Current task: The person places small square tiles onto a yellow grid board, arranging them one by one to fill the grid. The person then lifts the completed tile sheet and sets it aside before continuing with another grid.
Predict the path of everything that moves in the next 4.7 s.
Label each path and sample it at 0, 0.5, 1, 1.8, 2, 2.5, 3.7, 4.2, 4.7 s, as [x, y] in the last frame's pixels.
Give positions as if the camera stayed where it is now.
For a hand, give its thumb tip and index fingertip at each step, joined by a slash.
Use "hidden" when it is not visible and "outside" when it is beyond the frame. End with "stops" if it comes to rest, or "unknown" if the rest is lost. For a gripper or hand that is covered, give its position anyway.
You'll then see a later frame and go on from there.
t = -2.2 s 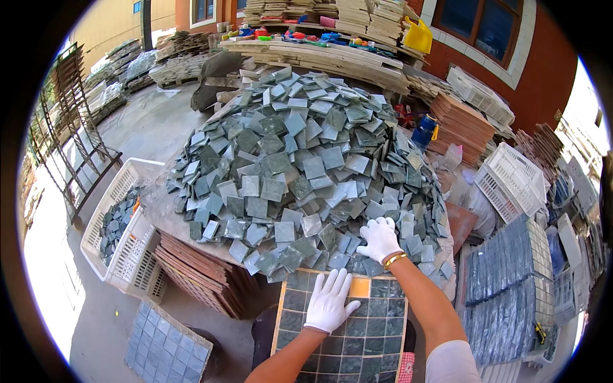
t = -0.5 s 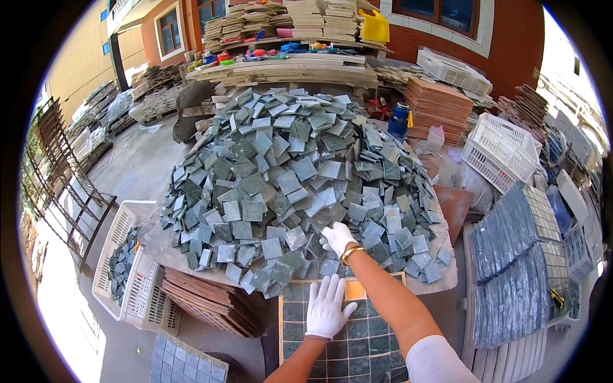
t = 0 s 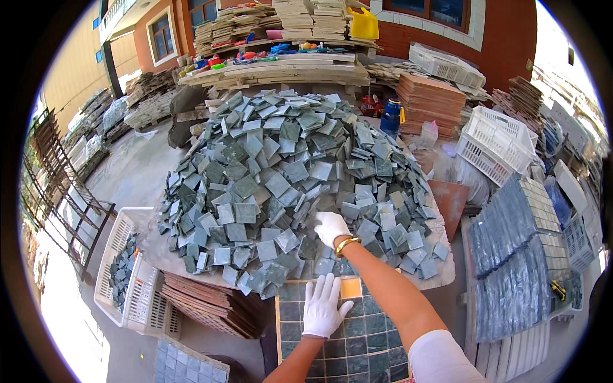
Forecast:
dark green square tile: hidden hidden hidden [367, 264] [362, 269] [349, 288] stops
left hand: [351, 302]/[337, 279] [350, 301]/[339, 278] [350, 301]/[336, 278] [348, 301]/[334, 279] [339, 298]/[327, 277] [309, 295]/[305, 278] [311, 350]/[309, 332] [347, 361]/[337, 338] [359, 361]/[353, 343]
right hand: [315, 228]/[318, 221] [313, 231]/[324, 226] [367, 232]/[365, 226] [366, 276]/[374, 255] [362, 280]/[365, 259] [357, 283]/[351, 274] outside/[332, 369] [356, 347]/[360, 339] [358, 358]/[357, 354]

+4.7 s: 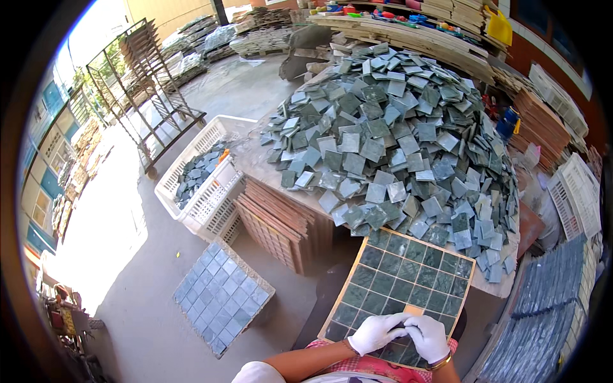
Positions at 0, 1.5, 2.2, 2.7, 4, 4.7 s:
dark green square tile: [402, 325] [414, 311] stops
left hand: [405, 332]/[409, 312] [301, 283]/[308, 280] [372, 345]/[384, 324] [404, 357]/[418, 325] [406, 279]/[407, 251] [349, 337]/[350, 310]
right hand: [406, 329]/[407, 324] [416, 328]/[425, 314] [437, 324]/[446, 311] [420, 337]/[447, 314] [439, 301]/[456, 282] [418, 313]/[437, 289]

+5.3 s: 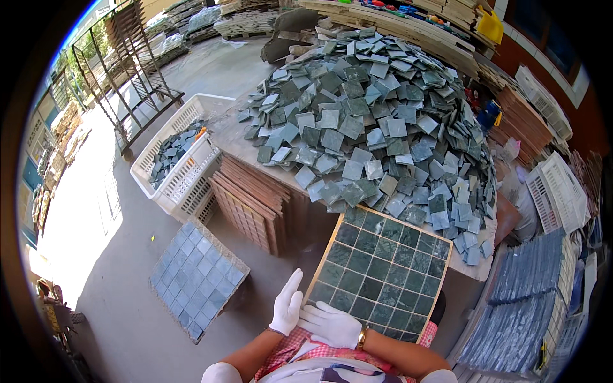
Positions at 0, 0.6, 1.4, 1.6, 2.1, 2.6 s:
dark green square tile: [310, 313] [310, 313] [310, 313] [314, 315] [217, 224] hidden
left hand: [298, 292]/[298, 274] [271, 278]/[284, 271] [277, 284]/[285, 274] [289, 292]/[289, 276] [211, 222]/[215, 219] [305, 199]/[303, 189]
right hand: [312, 338]/[301, 316] [320, 310]/[319, 281] [324, 314]/[324, 305] [320, 316]/[321, 306] [340, 309]/[339, 299] [390, 299]/[392, 292]

